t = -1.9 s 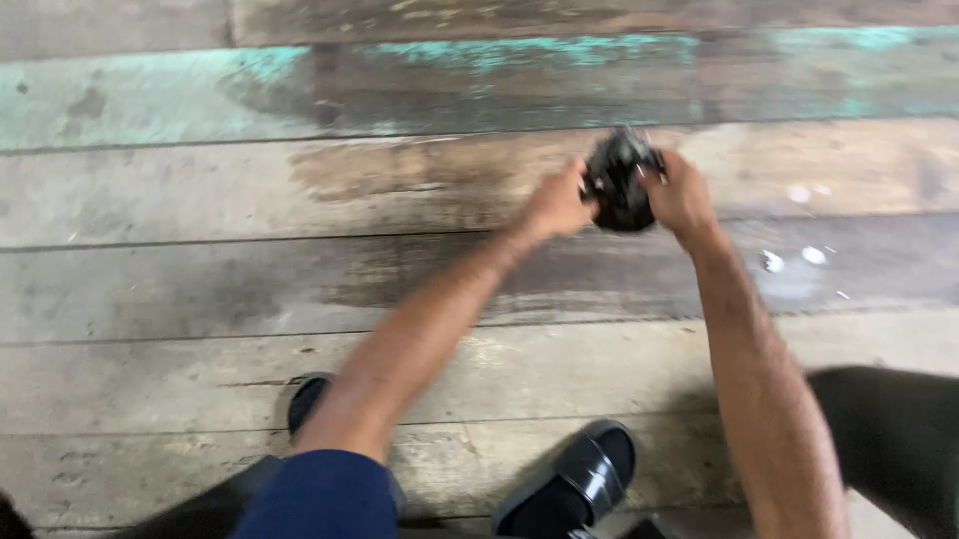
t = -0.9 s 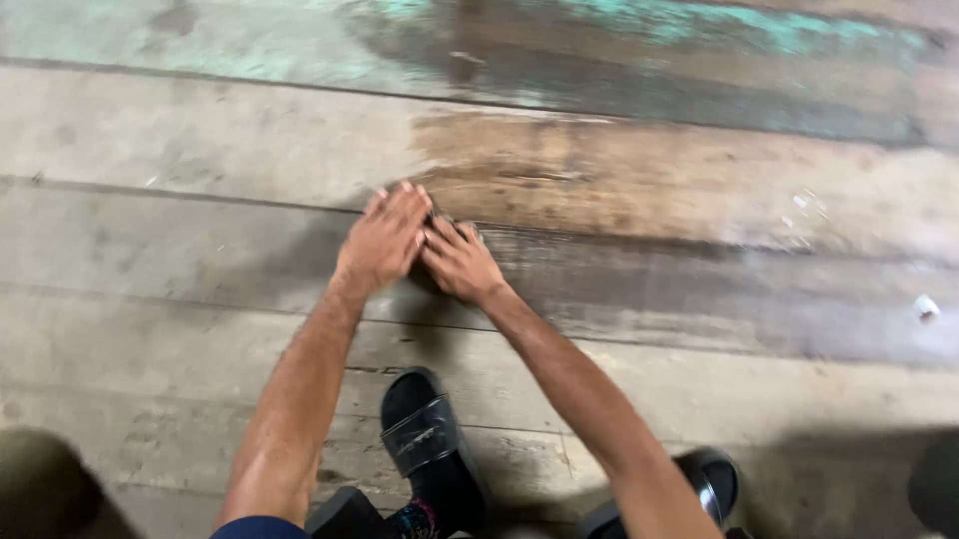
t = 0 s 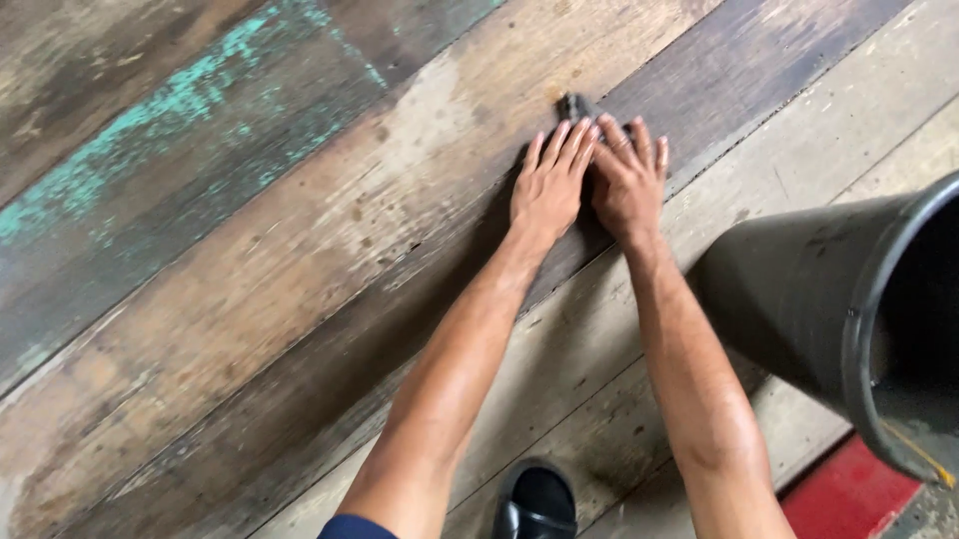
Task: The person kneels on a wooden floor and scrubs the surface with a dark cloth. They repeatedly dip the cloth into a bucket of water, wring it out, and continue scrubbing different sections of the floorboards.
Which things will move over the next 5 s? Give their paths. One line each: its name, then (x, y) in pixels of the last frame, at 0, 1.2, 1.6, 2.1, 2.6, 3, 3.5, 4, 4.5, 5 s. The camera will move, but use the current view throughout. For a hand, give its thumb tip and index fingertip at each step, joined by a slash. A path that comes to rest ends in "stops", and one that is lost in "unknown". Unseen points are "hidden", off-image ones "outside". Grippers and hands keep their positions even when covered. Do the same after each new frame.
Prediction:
dark wet cloth: (586, 147) (170, 446) (78, 474) (342, 221) (533, 75) (427, 180) (196, 343) (13, 430) (252, 176) (482, 7)
left hand: (573, 176)/(592, 132) (179, 480)/(170, 455) (92, 494)/(77, 466) (346, 238)/(356, 200) (527, 92)/(560, 56) (423, 193)/(451, 165) (196, 363)/(206, 329) (28, 472)/outside (275, 215)/(261, 162) (478, 55)/outside
right hand: (594, 162)/(585, 137) (186, 481)/(156, 469) (119, 476)/(86, 473) (364, 232)/(338, 208) (545, 96)/(538, 63) (440, 200)/(432, 172) (219, 359)/(197, 341) (53, 431)/(14, 433) (283, 184)/(256, 180) (499, 26)/(485, 2)

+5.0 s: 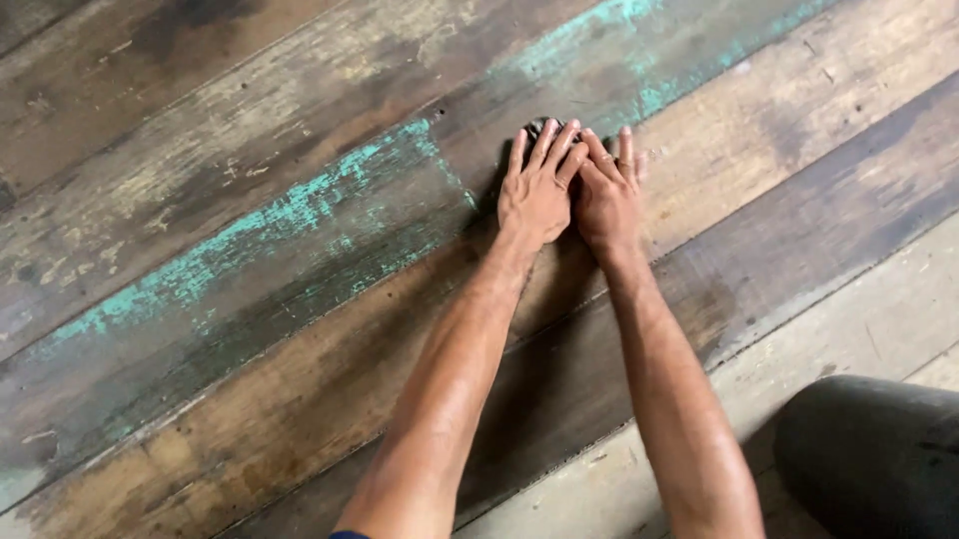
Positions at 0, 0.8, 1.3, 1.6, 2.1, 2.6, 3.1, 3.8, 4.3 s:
dark wet cloth: (566, 153) (312, 369) (148, 478) (231, 492) (549, 309) (683, 215) (563, 342) (267, 521) (393, 497)
left hand: (557, 192)/(584, 143) (298, 414)/(323, 368) (172, 527)/(155, 482) (274, 524)/(245, 487) (544, 350)/(555, 306) (671, 248)/(701, 207) (551, 380)/(578, 347) outside/(272, 532) outside/(409, 500)
right hand: (581, 171)/(570, 149) (329, 397)/(313, 376) (170, 516)/(144, 508) outside/(236, 525) (564, 336)/(547, 317) (701, 240)/(691, 214) (566, 375)/(561, 354) outside/(260, 537) outside/(396, 521)

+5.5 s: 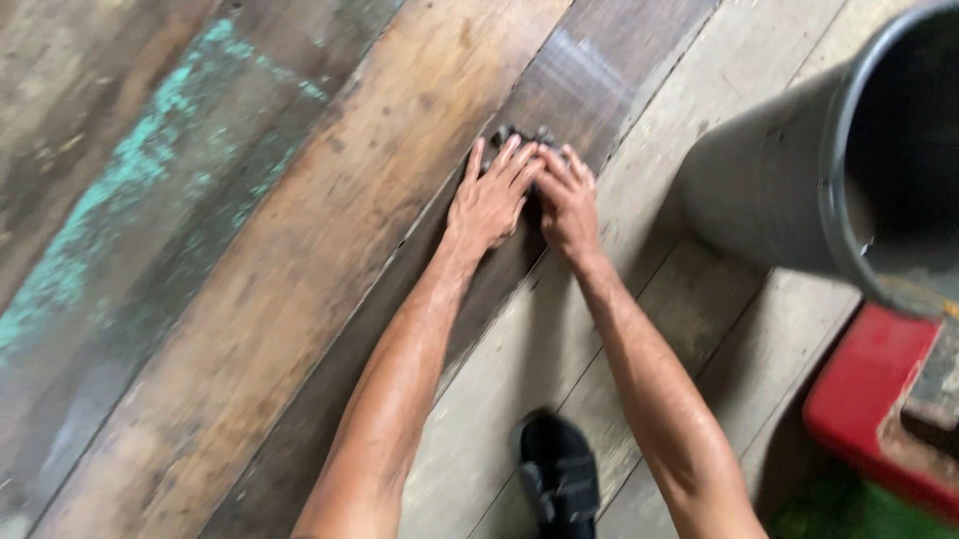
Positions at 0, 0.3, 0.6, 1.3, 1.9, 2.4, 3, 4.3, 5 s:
dark wet cloth: (523, 154) (441, 281) (361, 386) (241, 517) (274, 294) (484, 40) (393, 140) (243, 232) (310, 67)
left hand: (524, 199)/(542, 158) (434, 323)/(450, 290) (357, 422)/(371, 394) outside/(239, 519) (282, 292)/(269, 273) (406, 221)/(380, 187) (276, 257)/(266, 230) (235, 283)/(206, 249) (222, 203)/(195, 166)
right hand: (542, 185)/(527, 167) (452, 311)/(438, 299) (376, 414)/(360, 401) (267, 532)/(248, 525) (185, 244)/(243, 212) (487, 53)/outside (375, 155)/(348, 119) (275, 237)/(225, 240) (345, 100)/(291, 57)

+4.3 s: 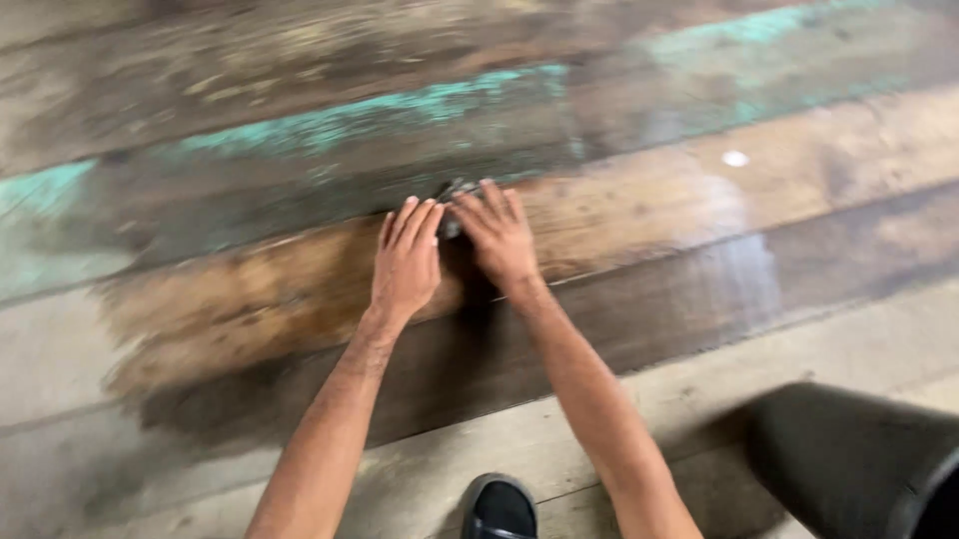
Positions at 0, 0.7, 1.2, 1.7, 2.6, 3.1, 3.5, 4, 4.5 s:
dark wet cloth: (462, 210) (589, 144) (255, 211) (264, 226) (466, 255) (277, 312) (418, 264) (730, 219) (697, 131)
left hand: (435, 240)/(441, 206) (468, 183)/(478, 151) (216, 234)/(203, 192) (232, 266)/(219, 234) (326, 292)/(325, 260) (204, 385)/(172, 356) (389, 302)/(379, 268) (589, 273)/(601, 241) (564, 175)/(574, 132)
right hand: (475, 227)/(449, 207) (589, 178)/(588, 132) (272, 237)/(222, 207) (300, 239)/(244, 226) (435, 269)/(405, 229) (269, 362)/(200, 357) (445, 295)/(394, 270) (725, 255)/(729, 205) (677, 124)/(685, 88)

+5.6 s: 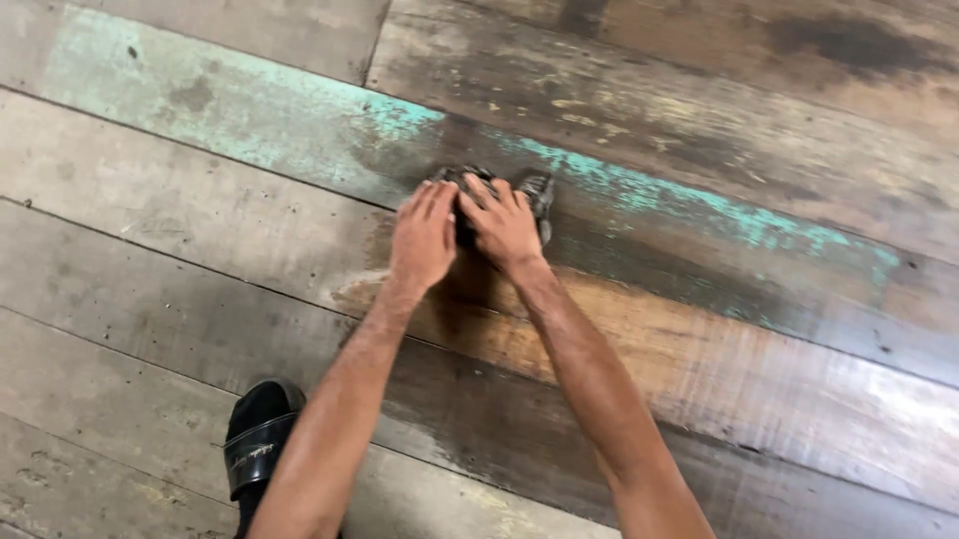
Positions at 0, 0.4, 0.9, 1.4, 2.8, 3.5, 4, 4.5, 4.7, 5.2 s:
dark wet cloth: (487, 204) (718, 321) (775, 393) (666, 246) (849, 318) (638, 142) (528, 136) (881, 229) (720, 149) (468, 142)
left hand: (449, 219)/(456, 186) (698, 335)/(720, 310) (749, 350)/(733, 333) (627, 170)/(610, 177) (740, 311)/(775, 282) (518, 135)/(535, 103) (464, 152)/(481, 120) (627, 186)/(655, 167) (548, 141)/(573, 109) (414, 114)/(422, 82)
right hand: (486, 227)/(457, 190) (722, 347)/(711, 305) (768, 373)/(769, 377) (644, 234)/(638, 237) (874, 328)/(898, 307) (619, 181)/(626, 128) (524, 152)/(515, 133) (866, 264)/(887, 223) (711, 195)/(717, 141) (491, 164)/(477, 110)

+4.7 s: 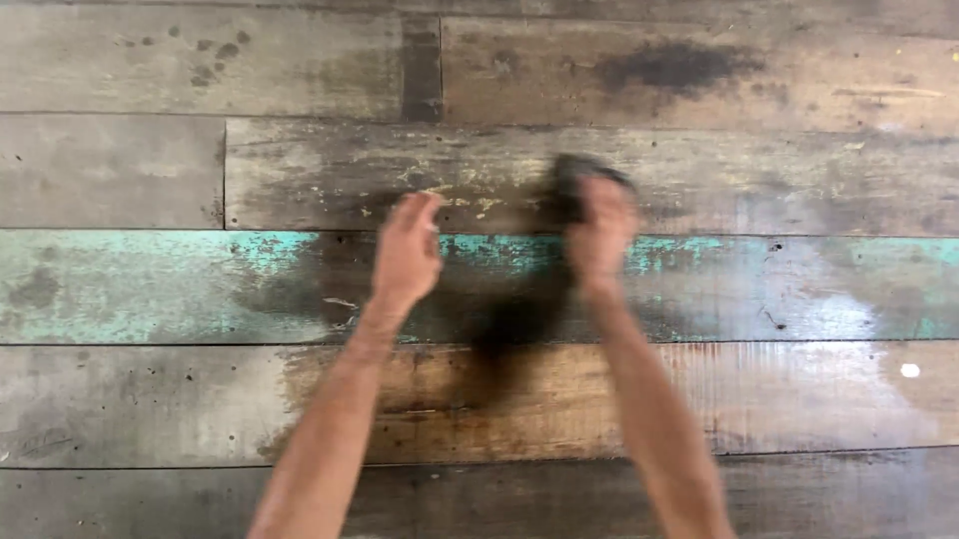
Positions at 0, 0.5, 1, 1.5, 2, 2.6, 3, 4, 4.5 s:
dark wet cloth: (589, 187) (350, 255) (750, 346) (445, 393) (512, 301) outside outside outside outside
left hand: (427, 234)/(441, 199) (283, 249)/(281, 218) (594, 326)/(599, 314) (402, 387)/(458, 308) (469, 389)/(464, 333) outside/(632, 511) outside outside outside
right hand: (595, 229)/(584, 182) (382, 264)/(347, 227) (731, 384)/(750, 356) (470, 383)/(433, 365) (495, 281)/(495, 237) (695, 506)/(702, 457) outside outside outside

